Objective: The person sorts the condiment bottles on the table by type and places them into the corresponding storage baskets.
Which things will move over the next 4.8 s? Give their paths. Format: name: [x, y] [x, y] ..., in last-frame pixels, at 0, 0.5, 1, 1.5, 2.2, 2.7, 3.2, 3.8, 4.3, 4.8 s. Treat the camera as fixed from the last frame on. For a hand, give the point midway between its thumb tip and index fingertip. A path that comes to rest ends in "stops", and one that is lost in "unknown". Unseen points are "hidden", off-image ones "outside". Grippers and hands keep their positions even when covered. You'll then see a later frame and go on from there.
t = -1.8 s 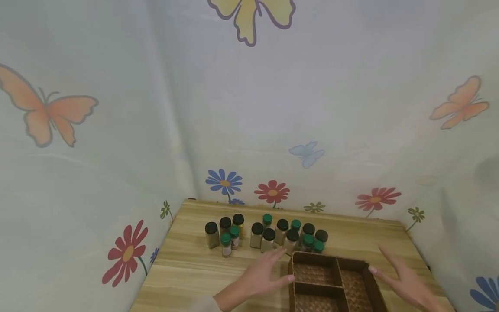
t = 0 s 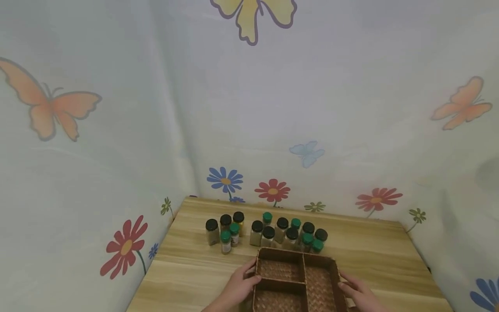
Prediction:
brown woven divided basket: [298, 283] [271, 281] stops
small green-capped spice bottle: [316, 248] [316, 248] [316, 248] [316, 248] [316, 248] [316, 248] [316, 248] [314, 249] [318, 248] [290, 242]
left hand: [254, 263] [230, 260] [228, 258] [228, 258] [228, 254] stops
right hand: [331, 273] [304, 268] [302, 266] [303, 267] [304, 266] [319, 245] [312, 242] [310, 244] [313, 241] [287, 236]

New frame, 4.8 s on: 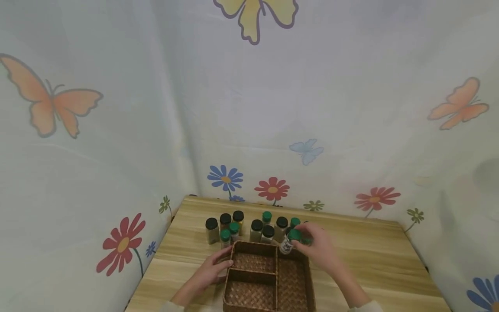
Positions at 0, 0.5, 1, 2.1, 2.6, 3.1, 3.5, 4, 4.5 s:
small green-capped spice bottle: [290, 240] [249, 249] [244, 249] stops
small green-capped spice bottle: [305, 240] [305, 240] [305, 240] [305, 240] [305, 239] [304, 237] [297, 229] [262, 247] [256, 250]
right hand: [287, 234] [245, 241] [238, 241] [302, 234] [298, 237] [299, 232] [292, 222] [258, 238] [251, 243]

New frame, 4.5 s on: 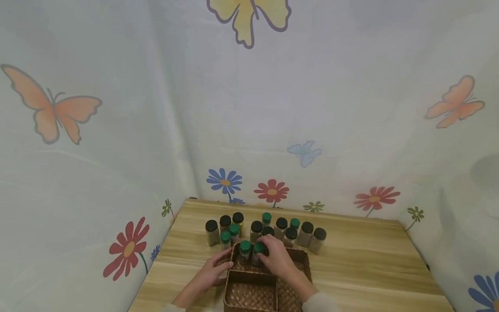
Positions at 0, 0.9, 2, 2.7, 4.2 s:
right hand: [251, 246] [250, 247] [302, 223] [315, 230] [315, 236]

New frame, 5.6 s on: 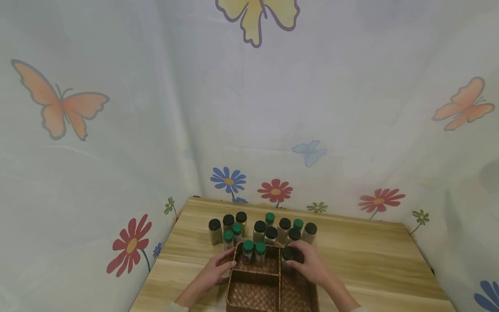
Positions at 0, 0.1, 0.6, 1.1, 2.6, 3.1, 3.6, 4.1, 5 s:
black-capped glass spice jar: [309, 233] [309, 233] [309, 233] [309, 233] [309, 234] [311, 234] [315, 236] [307, 255] [302, 261]
right hand: [280, 251] [280, 251] [280, 251] [280, 252] [303, 227] [304, 227] [311, 230] [301, 248] [296, 254]

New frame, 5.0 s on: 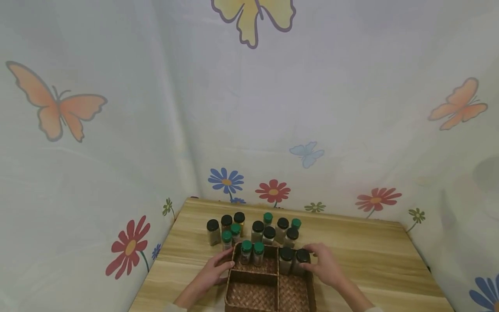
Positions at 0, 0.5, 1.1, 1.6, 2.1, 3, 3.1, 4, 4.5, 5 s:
black-capped glass spice jar: [291, 237] [291, 237] [291, 237] [291, 237] [292, 237] [291, 254] [292, 265] [286, 277] stops
right hand: [294, 254] [293, 254] [290, 235] [287, 233] [286, 232] [285, 247] [284, 258] [280, 269] stops

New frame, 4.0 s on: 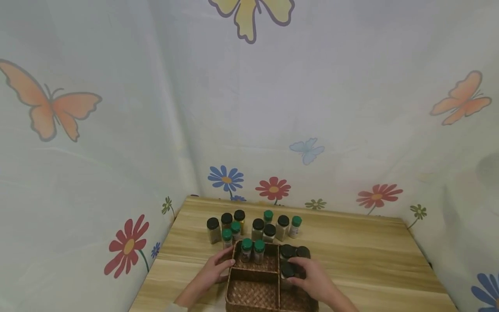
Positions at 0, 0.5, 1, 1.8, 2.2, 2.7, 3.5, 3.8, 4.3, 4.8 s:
small green-capped spice bottle: [296, 226] [296, 226] [296, 226] [296, 226] [296, 226] [295, 227] [295, 228] [289, 230] [275, 246] [274, 252]
right hand: [281, 268] [281, 268] [283, 267] [292, 225] [292, 219] [290, 220] [288, 221] [282, 223] [268, 237] [267, 245]

